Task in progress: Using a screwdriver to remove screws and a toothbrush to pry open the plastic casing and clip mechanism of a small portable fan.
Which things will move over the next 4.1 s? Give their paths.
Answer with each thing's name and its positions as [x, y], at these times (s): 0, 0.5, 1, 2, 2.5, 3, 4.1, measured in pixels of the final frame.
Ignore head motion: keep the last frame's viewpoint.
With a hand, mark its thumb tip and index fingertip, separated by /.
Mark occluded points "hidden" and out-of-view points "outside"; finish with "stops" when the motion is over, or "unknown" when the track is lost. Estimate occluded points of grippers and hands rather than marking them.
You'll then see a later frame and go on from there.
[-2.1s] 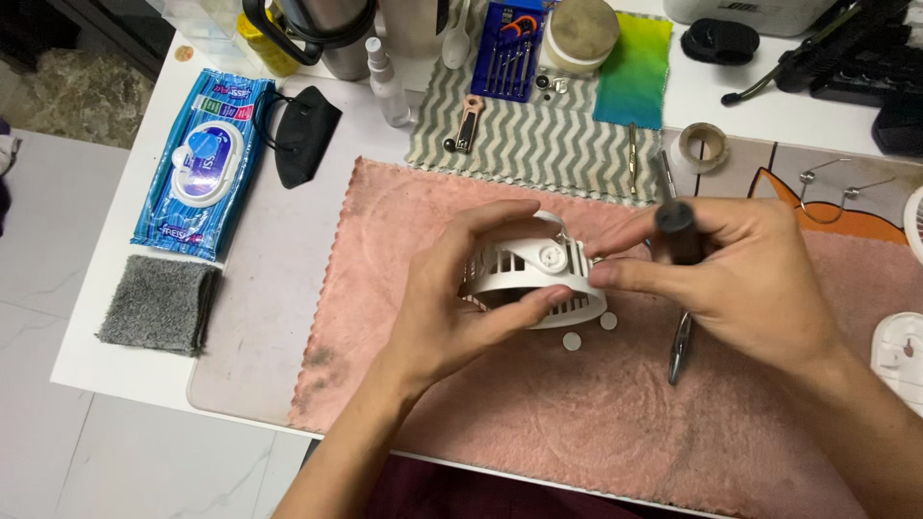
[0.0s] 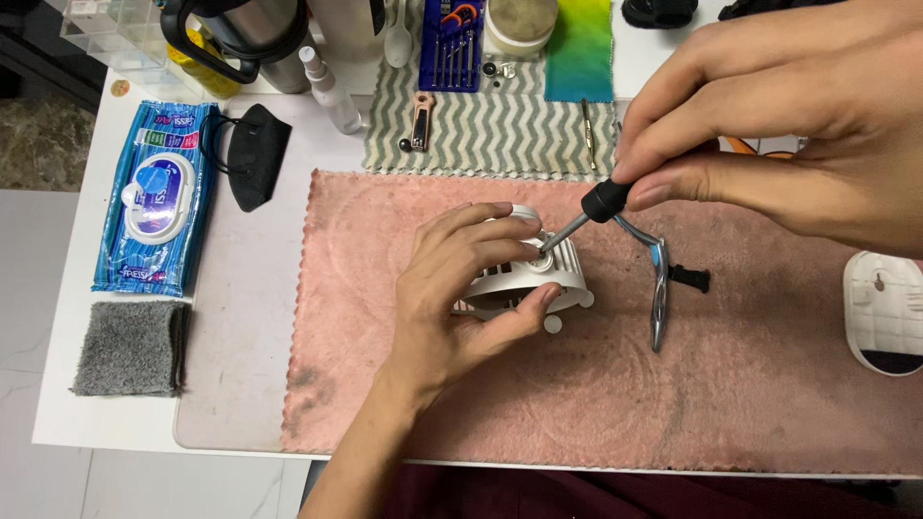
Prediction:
small white portable fan: [519, 270] [523, 267] [523, 269] [534, 263] [545, 265] [559, 283] [604, 294]
black-handled screwdriver: hidden hidden hidden [629, 201] [660, 222] [691, 241] hidden
left hand: [556, 296]/[531, 263] [560, 289]/[537, 259] [560, 288]/[538, 253] [574, 281]/[539, 223] [592, 298]/[560, 233] [609, 311]/[583, 243] [571, 236]/[554, 221]

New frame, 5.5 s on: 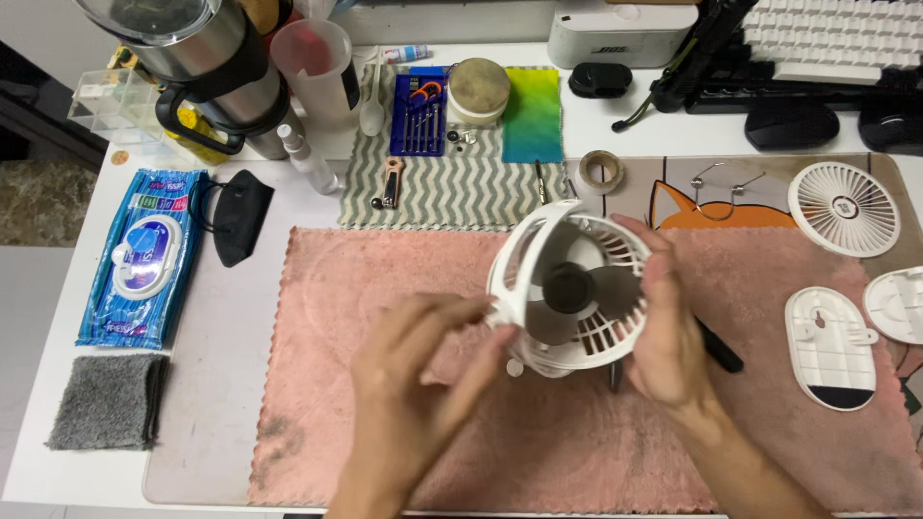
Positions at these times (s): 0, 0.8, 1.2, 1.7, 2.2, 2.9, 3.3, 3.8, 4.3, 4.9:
small white portable fan: [570, 291] [519, 284] [465, 270] [453, 264] [457, 269] [458, 272] [468, 273] [464, 275] [456, 276] [474, 308]
black-handled screwdriver: [712, 343] [712, 343] [695, 322] [619, 348] [607, 345] [607, 347] [612, 351] [613, 365] [605, 349] [689, 359]
left hand: [512, 342]/[496, 317] [418, 247]/[511, 259] [366, 271]/[475, 241] [381, 288]/[435, 242] [387, 291]/[440, 246] [389, 292]/[440, 250] [405, 289]/[446, 253] [406, 303]/[439, 261] [385, 300]/[431, 256] [477, 396]/[457, 305]
right hand: [661, 262]/[613, 231] [611, 227]/[533, 247] [693, 349]/[704, 310] [629, 372]/[621, 332] [618, 362]/[610, 330] [615, 364]/[608, 334] [610, 371]/[604, 333] [608, 380]/[598, 356] [627, 368]/[614, 381] [669, 381]/[670, 339]

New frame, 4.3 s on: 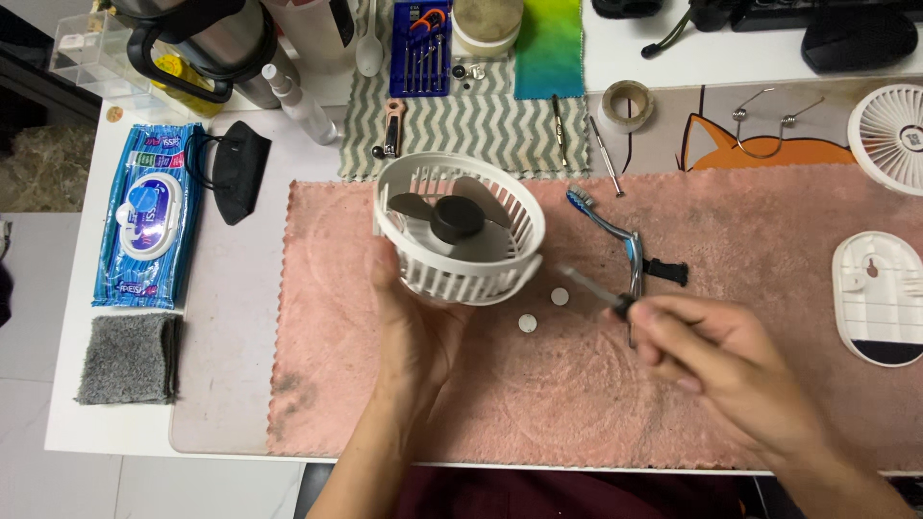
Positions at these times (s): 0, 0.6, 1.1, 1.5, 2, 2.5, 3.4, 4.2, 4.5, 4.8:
small white portable fan: [459, 228] [475, 262] [475, 266] [475, 259] [458, 247] [422, 229] [417, 231] [564, 265] [579, 243] [565, 245]
black-handled screwdriver: [623, 304] [720, 315] [634, 316] [622, 311] [653, 285] [589, 314] [596, 304] [715, 257] stops
left hand: [379, 255]/[432, 207] [480, 356]/[455, 259] [486, 330]/[470, 264] [491, 327]/[474, 264] [480, 325]/[418, 234] [328, 255]/[410, 201] [337, 276]/[378, 213] [475, 286]/[529, 246] [499, 270]/[536, 258] [493, 272]/[515, 254]
right hand: [647, 323]/[633, 337] [695, 339]/[699, 293] [648, 356]/[620, 307] [633, 336]/[627, 309] [641, 298]/[635, 262] [577, 325]/[582, 289] [596, 324]/[573, 292] [677, 244]/[586, 240] [641, 229]/[611, 251] [627, 226]/[598, 255]

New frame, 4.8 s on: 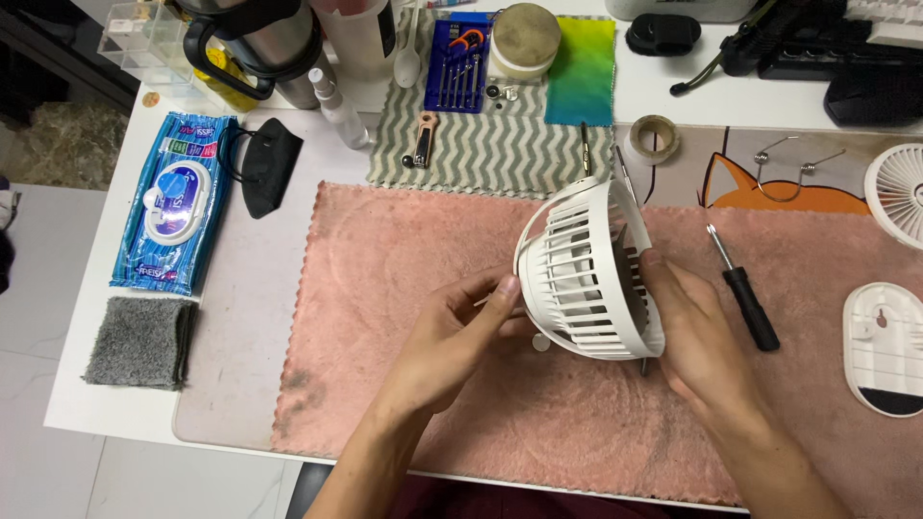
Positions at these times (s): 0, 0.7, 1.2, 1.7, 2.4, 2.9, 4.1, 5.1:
small white portable fan: [588, 270] [605, 253] [621, 254] [575, 315] [619, 353] [576, 323] [429, 289] [430, 266]
left hand: [521, 290]/[539, 274] [638, 407]/[560, 315] [554, 339]/[536, 318] [490, 275]/[509, 269] [508, 268]/[565, 248] [482, 286]/[516, 253] [458, 362]/[369, 240] [370, 308]/[451, 265]
right hand: [649, 257]/[618, 282] [683, 237]/[659, 259] [711, 255]/[682, 284] [663, 293]/[635, 335] [576, 324]/[561, 290] [704, 379]/[600, 305] [700, 274]/[678, 255] [598, 333]/[587, 303]

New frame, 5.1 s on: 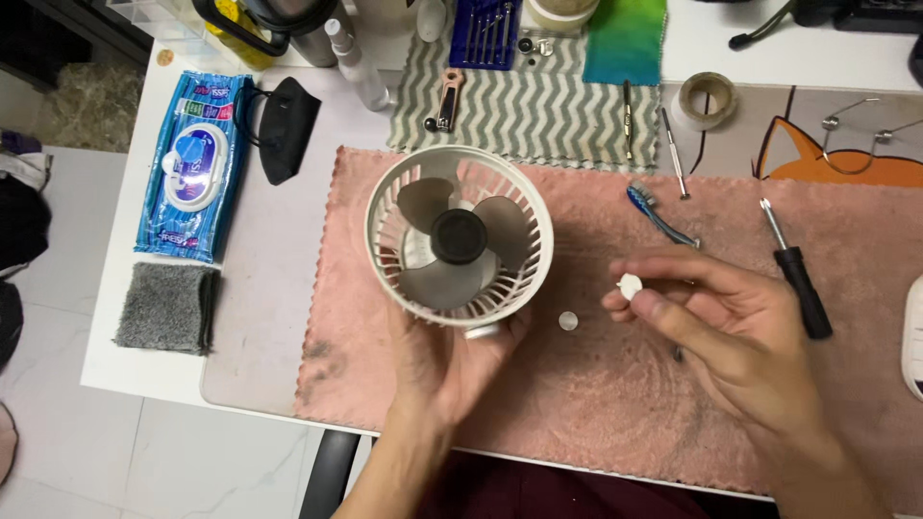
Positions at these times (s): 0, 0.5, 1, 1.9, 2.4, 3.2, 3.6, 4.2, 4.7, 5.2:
small white portable fan: [459, 238] [525, 262] [531, 263] [560, 230] [597, 221] [603, 224] [601, 226] [531, 240] [508, 280] [582, 292]
small round white cap: [629, 285] [636, 283] [607, 266] [614, 225] [646, 220] [640, 227] [637, 228] hidden hidden hidden
small round white cap: [568, 320] hidden hidden hidden hidden hidden hidden hidden [596, 276] [644, 265]
left hand: [395, 282]/[480, 237] [460, 284]/[532, 257] [481, 294]/[565, 289] [570, 281]/[612, 183] [600, 280]/[639, 190] [603, 285]/[646, 198] [608, 283]/[640, 206] [529, 263]/[525, 158] [496, 392]/[487, 215] [563, 330]/[595, 327]
right hand: [640, 315]/[629, 282] [633, 318]/[634, 278] [603, 294]/[622, 260] [603, 254]/[626, 222] [640, 242]/[660, 212] [665, 252]/[646, 241] [654, 272]/[633, 247] [596, 315]/[591, 286] [601, 304]/[593, 269] [652, 291]/[656, 260]

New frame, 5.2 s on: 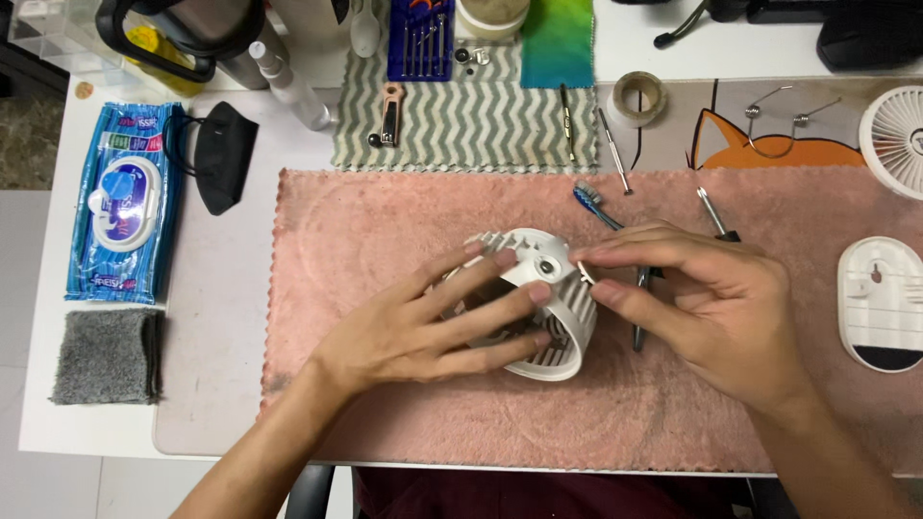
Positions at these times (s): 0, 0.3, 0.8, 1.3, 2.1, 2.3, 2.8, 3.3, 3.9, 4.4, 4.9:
small white portable fan: [531, 303] [532, 308] [540, 305] [544, 303] [553, 298] [552, 299] [554, 299] [554, 297] [549, 299] [548, 290] [498, 295]
blue and gray toothbrush: [640, 271] [640, 271] [640, 271] [640, 271] [640, 271] [640, 271] [640, 271] [640, 271] [640, 271] [640, 271] [652, 203]
small round white cap: [584, 271] [579, 271] [586, 272] [611, 271] [606, 262] [608, 264] [610, 264] [611, 262] [601, 268] [555, 234] [483, 238]
left hand: [517, 342]/[544, 338] [532, 360]/[549, 356] [537, 350]/[555, 342] [532, 331]/[560, 338] [536, 323]/[554, 336] [538, 325]/[557, 337] [535, 321]/[558, 336] [535, 317]/[554, 331] [536, 320]/[548, 331] [489, 284]/[582, 325] [508, 425]/[493, 323]
right hand: [595, 296]/[595, 265] [590, 301]/[588, 274] [594, 298]/[592, 280] [627, 305]/[642, 272] [614, 292]/[614, 263] [618, 294]/[620, 269] [622, 290]/[622, 270] [621, 300]/[620, 267] [613, 303]/[605, 283] [663, 280]/[614, 258] [675, 255]/[649, 237]

